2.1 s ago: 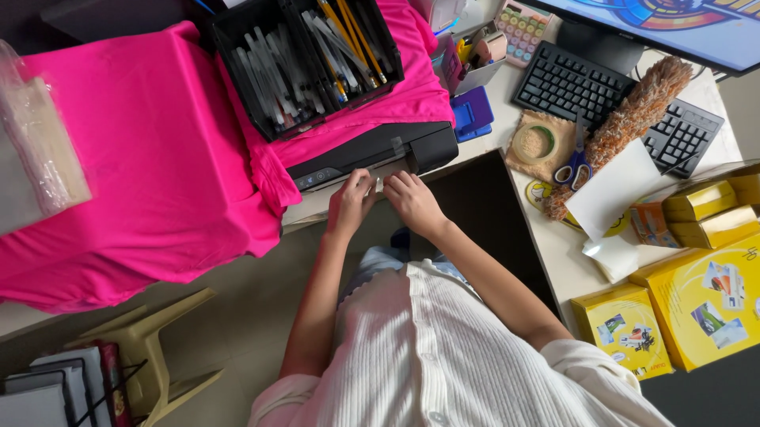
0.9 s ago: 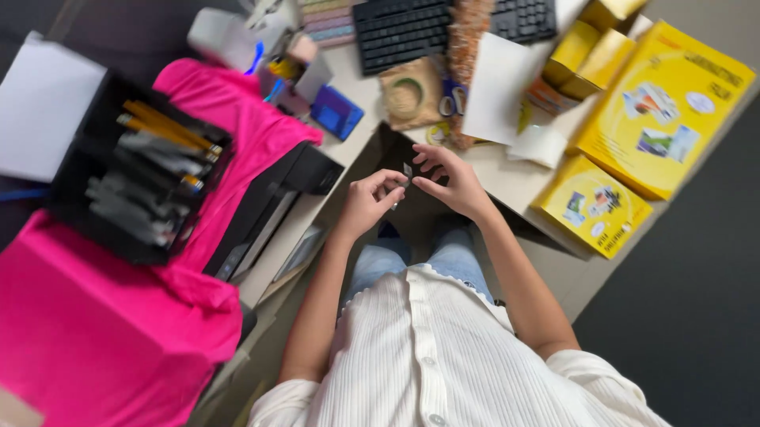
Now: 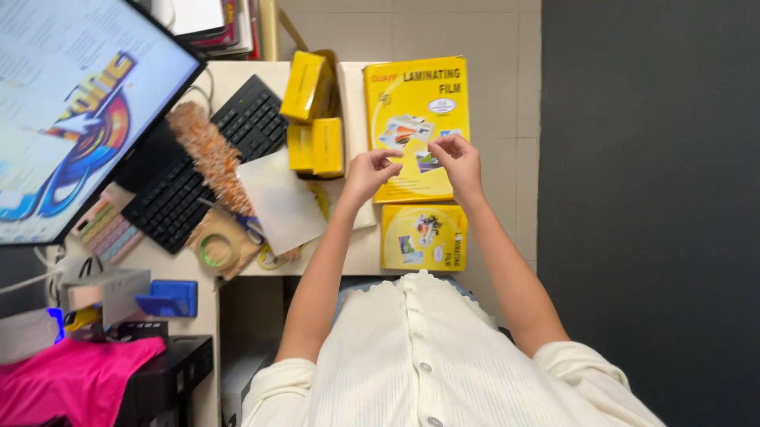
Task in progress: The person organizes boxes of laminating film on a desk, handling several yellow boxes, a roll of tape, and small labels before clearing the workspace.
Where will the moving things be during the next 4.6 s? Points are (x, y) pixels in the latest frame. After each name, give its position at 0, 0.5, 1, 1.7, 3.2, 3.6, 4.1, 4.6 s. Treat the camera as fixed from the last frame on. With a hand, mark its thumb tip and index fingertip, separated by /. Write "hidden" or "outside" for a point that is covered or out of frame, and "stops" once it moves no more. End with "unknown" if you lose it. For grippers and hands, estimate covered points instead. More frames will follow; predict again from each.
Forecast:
large yellow laminating film box: (417, 128) (417, 128) (422, 99) (435, 48) (472, 156) (475, 155) (484, 150) (482, 153)
strip of clear tape: (416, 151) (419, 67) (461, 39) (484, 11) hidden (430, 183) (442, 181) (438, 180)
left hand: (399, 164)/(401, 160) (406, 72)/(401, 64) (385, 57)/(364, 60) (371, 28)/(366, 35) (416, 180)/(421, 149) (417, 180)/(420, 165) (431, 195)/(435, 172) (425, 187)/(419, 185)
right hand: (432, 146)/(435, 145) (434, 64)/(439, 63) (457, 32)/(458, 34) (497, 12)/(494, 20) (465, 134)/(457, 131) (451, 181)/(448, 186) (459, 186)/(458, 191) (455, 177)/(461, 180)

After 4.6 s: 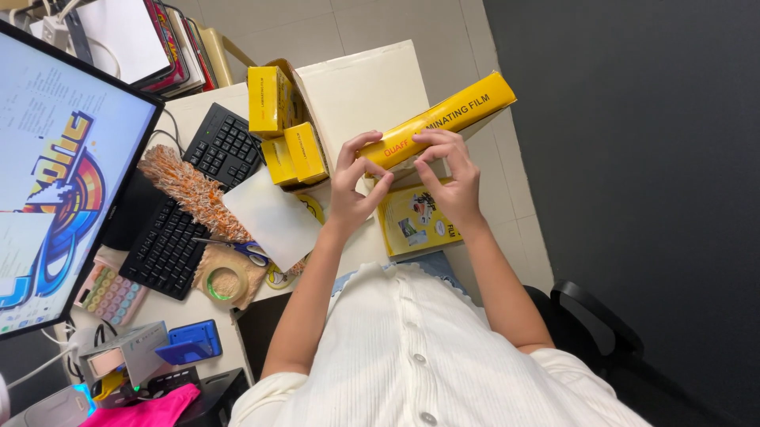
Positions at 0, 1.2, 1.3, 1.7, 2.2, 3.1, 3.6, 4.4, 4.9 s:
large yellow laminating film box: (437, 128) (428, 135) (429, 134) (435, 145) (431, 129) (441, 135) stops
strip of clear tape: (403, 167) (398, 169) (393, 167) (388, 180) (391, 176) stops
left hand: (392, 177)/(386, 176) (380, 153)/(371, 154) (379, 153)/(372, 153) (379, 165)/(377, 158) (376, 170)/(370, 152) (391, 158)/(382, 148) (393, 161)/(384, 152) (397, 166)/(387, 157) (396, 159)/(383, 148)
right hand: (417, 160)/(424, 161) (412, 182)/(411, 181) (409, 185)/(408, 183) (398, 195)/(391, 190) (404, 194)/(400, 196) (402, 188)/(394, 184) (398, 189)/(387, 185) stops

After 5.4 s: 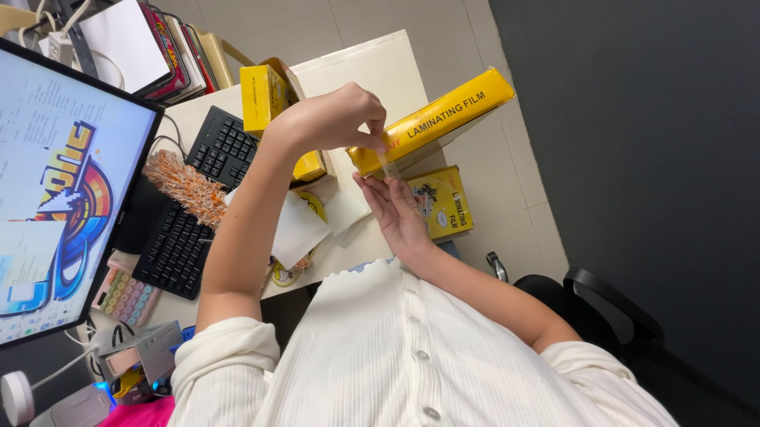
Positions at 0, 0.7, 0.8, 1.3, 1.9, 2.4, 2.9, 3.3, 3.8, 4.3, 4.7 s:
left hand: (382, 151)/(371, 136) (383, 154)/(369, 139) (381, 153)/(368, 138) (380, 151)/(367, 139) (381, 157)/(362, 141) (379, 158)/(364, 141) (378, 151)/(367, 134) (377, 156)/(366, 119) (377, 135)/(383, 133) (384, 181)/(379, 141) (381, 169)/(383, 149)
right hand: (396, 180)/(381, 178) (392, 179)/(378, 179) (392, 178)/(377, 178) (392, 180)/(381, 181) (392, 183)/(386, 187) (392, 183)/(384, 187) (392, 181)/(384, 185) (392, 183)/(383, 186) (393, 181)/(386, 180) (400, 185)/(397, 183) (400, 189)/(396, 190)

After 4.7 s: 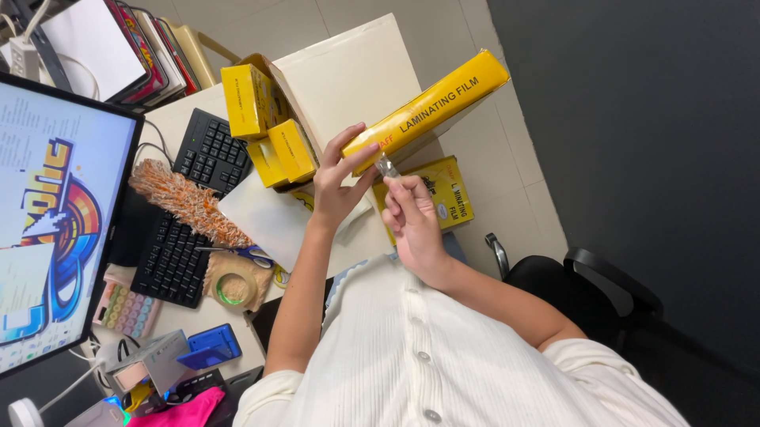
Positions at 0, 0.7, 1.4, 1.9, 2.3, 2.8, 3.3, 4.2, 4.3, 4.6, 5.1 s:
left hand: (375, 167)/(377, 147) (373, 163)/(375, 143) (379, 160)/(377, 139) (379, 158)/(378, 143) (379, 162)/(377, 143) (374, 172)/(378, 146) (381, 162)/(372, 155) (373, 160)/(343, 116) (372, 162)/(347, 114) (370, 168)/(354, 116) (378, 169)/(355, 115)
right hand: (397, 187)/(393, 188) (406, 194)/(390, 188) (396, 171)/(396, 176) (399, 178)/(401, 184) (395, 179)/(397, 181) (388, 176)/(390, 176) (380, 163)/(379, 162) (375, 158)/(386, 131) (371, 165)/(362, 116) (373, 162)/(360, 121) (371, 156)/(362, 122)

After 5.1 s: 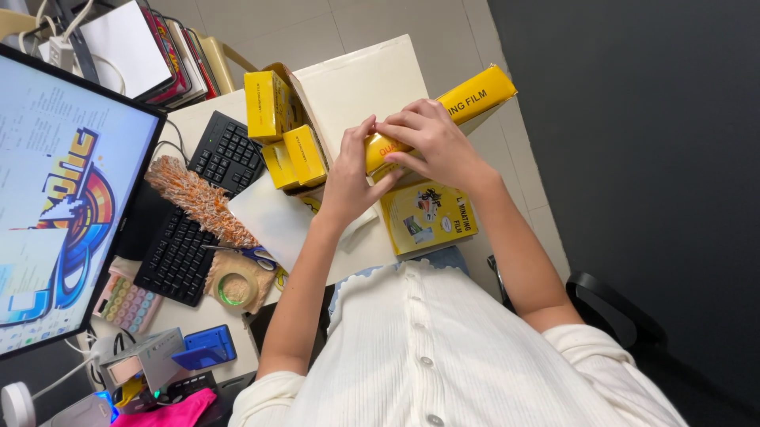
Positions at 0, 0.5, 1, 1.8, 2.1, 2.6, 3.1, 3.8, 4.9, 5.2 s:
large yellow laminating film box: (437, 125) (440, 129) (436, 124) (397, 95) (400, 86) (393, 117) (336, 98) stops
left hand: (393, 171)/(375, 116) (394, 165)/(378, 120) (393, 157)/(379, 115) (325, 80)/(308, 65) (327, 32)/(309, 31) (330, 77)/(317, 74) (370, 142)/(350, 118) (233, 381)/(223, 369) (180, 416)/(183, 407) (174, 409)/(182, 403)
right hand: (388, 158)/(381, 125) (384, 177)/(385, 132) (384, 160)/(385, 115) (440, 42)/(449, 19) (438, 12)/(442, 1) (413, 43)/(416, 38) (379, 135)/(369, 102) (237, 372)/(214, 374) (181, 406)/(180, 402) (169, 407)/(175, 402)

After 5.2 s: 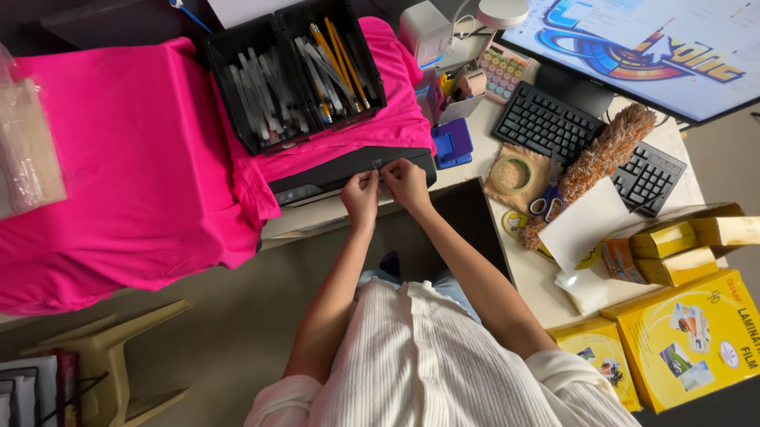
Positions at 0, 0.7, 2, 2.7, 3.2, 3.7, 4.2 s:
strip of clear tape: (378, 168) (381, 173) (385, 183) (435, 193) (513, 249) (659, 342) (750, 376)
left hand: (376, 171)/(377, 174) (375, 178)/(372, 180) (382, 189)/(378, 172) (424, 197)/(418, 192) (500, 248)/(506, 243) (639, 337)/(640, 336) (705, 338)/(701, 342)
right hand: (383, 170)/(386, 172) (387, 176)/(390, 175) (390, 186)/(391, 184) (448, 198)/(448, 195) (526, 251)/(536, 247) (672, 345)/(714, 351) outside

